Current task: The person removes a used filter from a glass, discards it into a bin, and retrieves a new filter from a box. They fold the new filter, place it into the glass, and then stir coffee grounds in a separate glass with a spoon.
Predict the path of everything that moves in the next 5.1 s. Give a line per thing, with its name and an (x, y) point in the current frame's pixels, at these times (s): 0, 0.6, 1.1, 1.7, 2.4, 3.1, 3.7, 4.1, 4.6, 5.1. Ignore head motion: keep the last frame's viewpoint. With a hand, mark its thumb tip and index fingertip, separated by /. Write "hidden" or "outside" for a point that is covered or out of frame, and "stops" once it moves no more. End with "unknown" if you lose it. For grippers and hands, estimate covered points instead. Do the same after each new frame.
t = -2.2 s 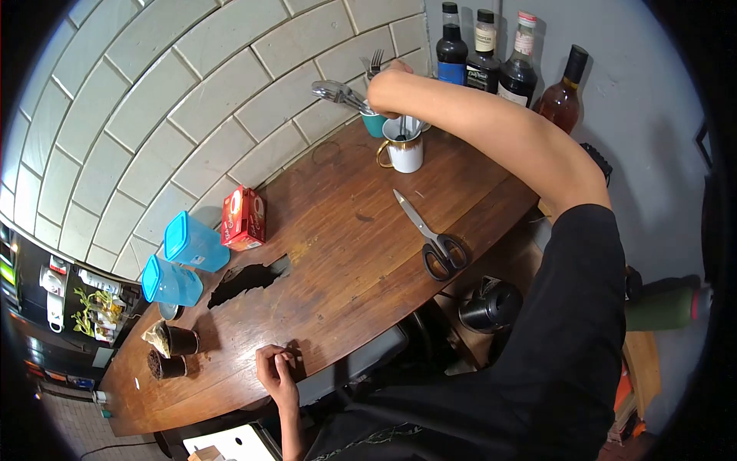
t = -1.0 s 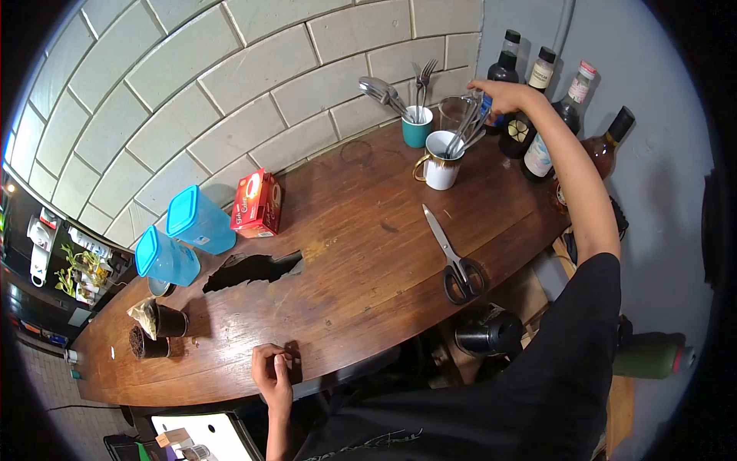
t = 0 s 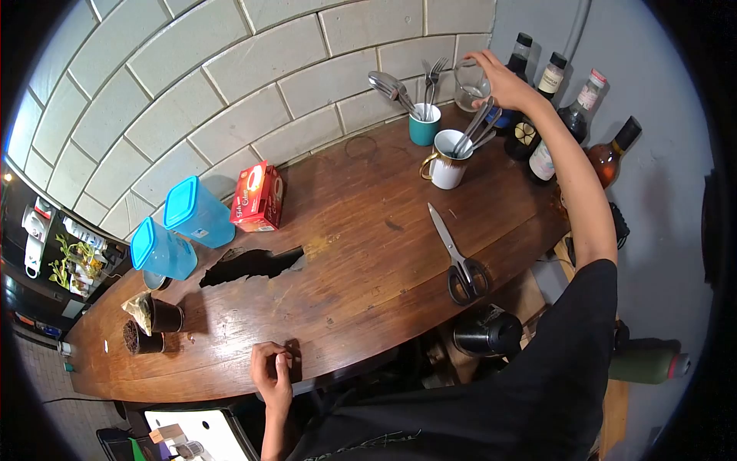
clear plastic cup: (472, 84) (469, 61) (288, 320) (280, 347) (279, 351) (233, 331) (134, 355) (154, 408) (163, 380) (170, 387)
left hand: (281, 352)/(283, 352) (282, 352)/(283, 350) (273, 251)/(326, 229) (265, 290)/(309, 262) (270, 299)/(308, 269) (264, 330)/(272, 331) (216, 372)/(213, 342) (228, 397)/(167, 353) (217, 364)/(161, 345) (190, 377)/(158, 362)
right hand: (476, 105)/(465, 54) (480, 88)/(458, 22) (344, 288)/(255, 249) (307, 367)/(245, 337) (309, 367)/(244, 332) (277, 293)/(267, 205) (151, 312)/(162, 249) (193, 424)/(138, 392) (201, 400)/(183, 381) (226, 395)/(202, 371)

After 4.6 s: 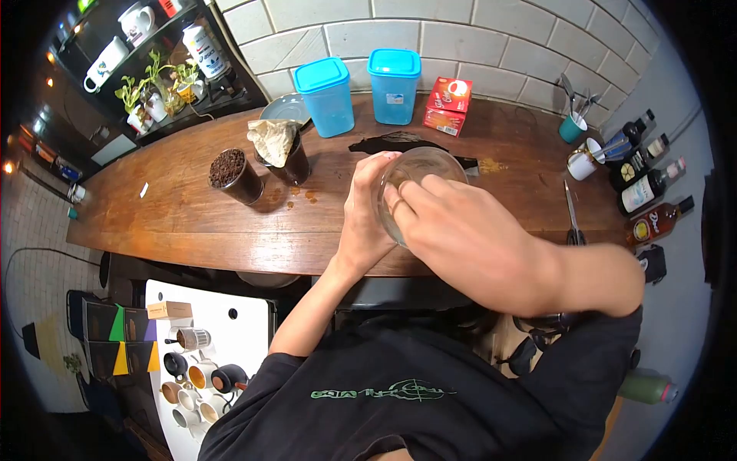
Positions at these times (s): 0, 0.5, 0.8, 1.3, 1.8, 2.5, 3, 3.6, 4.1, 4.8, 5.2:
clear plastic cup: (417, 184) (401, 203) (400, 209) (350, 232) (352, 246) (402, 220) (472, 214) (501, 234) (479, 261) (436, 286) (428, 284)
left hand: (420, 213)/(389, 155) (408, 208)/(378, 170) (420, 225)/(381, 176) (401, 247)/(333, 187) (404, 266)/(313, 198) (416, 260)/(372, 192) (377, 236)/(374, 242) (418, 232)/(416, 237) (460, 281)/(451, 220) (408, 264)/(416, 247) (361, 263)/(360, 255)
right hand: (437, 234)/(415, 204) (431, 247)/(406, 212) (443, 258)/(426, 231) (543, 294)/(505, 253) (507, 296)/(482, 261) (380, 271)/(412, 178) (439, 247)/(487, 184) (468, 263)/(519, 209) (451, 296)/(499, 224) (415, 323)/(465, 256) (400, 312)/(450, 248)

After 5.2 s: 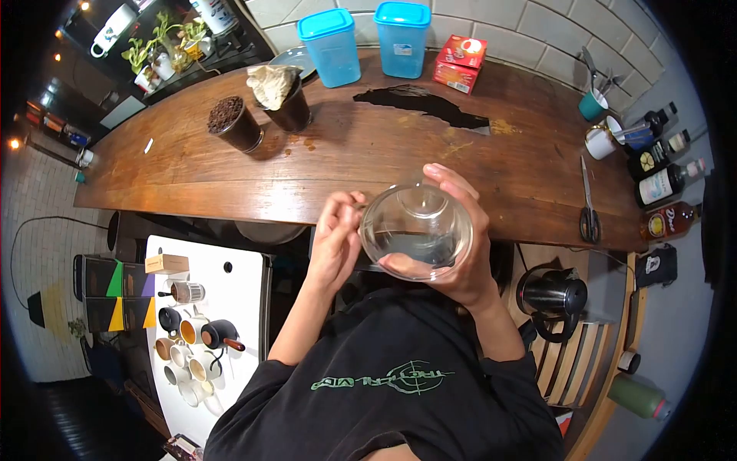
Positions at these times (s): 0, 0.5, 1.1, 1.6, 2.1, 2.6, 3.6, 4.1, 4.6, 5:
clear plastic cup: (417, 227) (286, 207) (246, 170) (261, 161) (264, 156) (268, 165) stops
used paper coffee filter: (272, 84) (272, 84) (272, 84) (268, 87) (282, 68) (234, 116) (240, 140) (247, 128) stops
left hand: (351, 209)/(352, 201) (313, 239)/(257, 186) (266, 189)/(223, 161) (279, 176)/(237, 152) (284, 177)/(231, 149) (199, 111)/(195, 95) (223, 122)/(230, 126) (219, 121)/(227, 118) (206, 125)/(217, 114) (198, 129)/(208, 118)
right hand: (387, 262)/(444, 186) (281, 252)/(286, 167) (252, 89)/(262, 60) (266, 77)/(276, 63) (278, 54)/(286, 51) (237, 89)/(241, 82) (232, 119)/(234, 110) (260, 87)/(262, 90) (274, 75)/(270, 80) (277, 74)/(272, 78)

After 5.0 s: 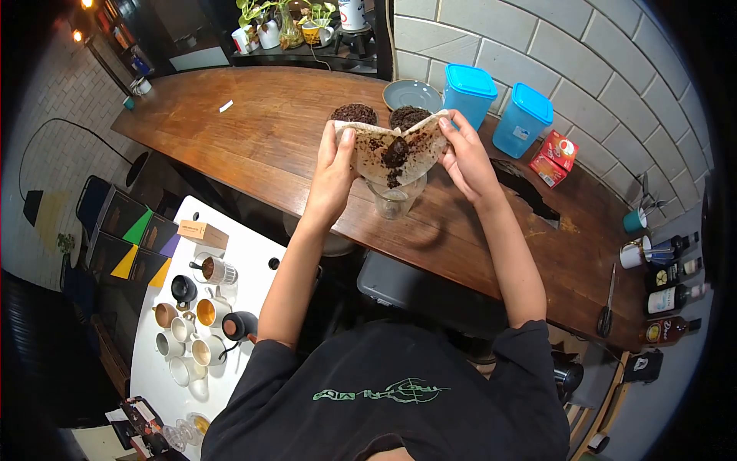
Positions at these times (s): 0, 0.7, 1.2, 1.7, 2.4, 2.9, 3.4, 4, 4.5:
used paper coffee filter: (394, 151) (393, 154) (394, 157) (400, 155) (395, 159) (391, 159) (396, 167) stops
left hand: (352, 129)/(358, 121) (356, 135)/(345, 120) (346, 137)/(350, 130) (367, 149)/(367, 148) (346, 147)/(355, 148) (341, 147)/(354, 146) (360, 153)/(369, 152) (360, 158)/(373, 154) (381, 166)/(375, 157)
right hand: (443, 117)/(435, 117) (432, 112)/(422, 114) (437, 114)/(428, 115) (429, 116)/(422, 118) (437, 113)/(431, 113) (427, 106)/(419, 106) (423, 105)/(415, 109) (397, 108)/(385, 110) (401, 127)/(401, 129)

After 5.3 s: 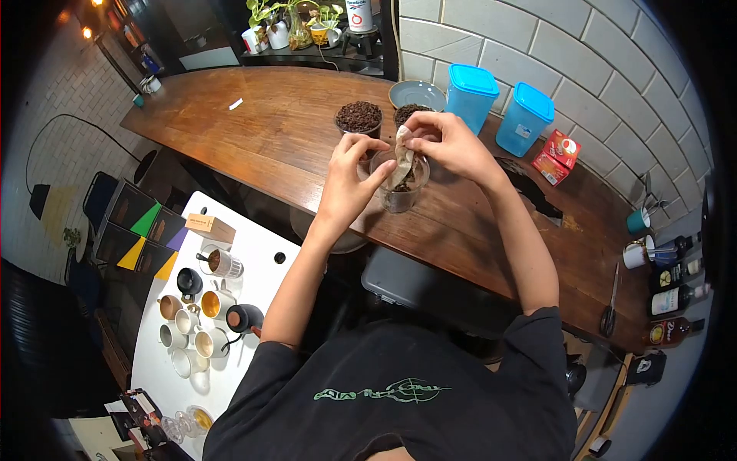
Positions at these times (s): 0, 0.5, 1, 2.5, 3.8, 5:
used paper coffee filter: (401, 161) (399, 157) (402, 160) (389, 164) (416, 161) (512, 393)
left hand: (391, 163)/(386, 151) (396, 159)/(389, 155) (372, 138)/(380, 134) (351, 136)/(375, 131) (335, 163)/(356, 152) (462, 360)/(471, 345)
right hand: (409, 142)/(406, 137) (405, 162)/(409, 148) (411, 154)/(417, 142) (398, 165)/(400, 151) (426, 154)/(437, 151) (527, 399)/(528, 397)

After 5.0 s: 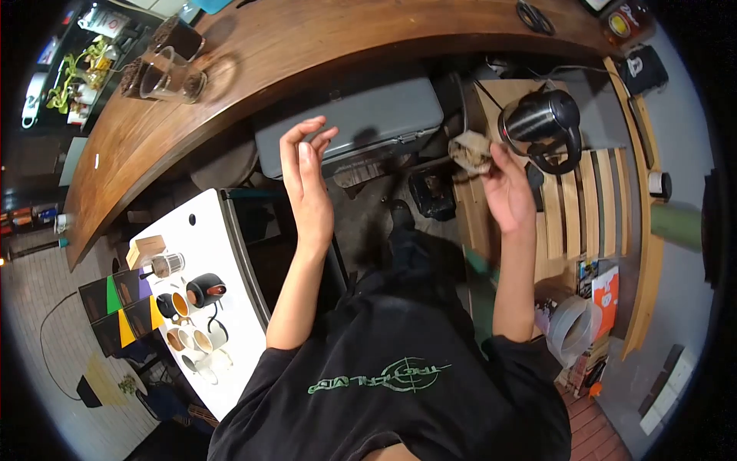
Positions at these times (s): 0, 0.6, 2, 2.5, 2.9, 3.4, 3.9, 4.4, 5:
clear plastic cup: (175, 78) (175, 78) (175, 78) (175, 78) (175, 78) (171, 75) (141, 123) (118, 136) (125, 112)
used paper coffee filter: (471, 152) (454, 202) hidden hidden hidden hidden hidden hidden hidden
left hand: (300, 144)/(315, 123) (369, 226)/(376, 221) (468, 194)/(465, 186) (354, 264)/(345, 256) (268, 321)/(271, 314) (260, 297)/(263, 288) (241, 256)/(245, 246) (231, 292)/(235, 281) (224, 315)/(230, 303)
right hand: (500, 148)/(499, 146) (459, 203)/(463, 203) (460, 222)/(465, 197) (364, 249)/(344, 251) (205, 180)/(208, 148) (166, 109)/(184, 46) (135, 148)/(135, 97) (114, 160)/(116, 112) (128, 138)/(132, 91)

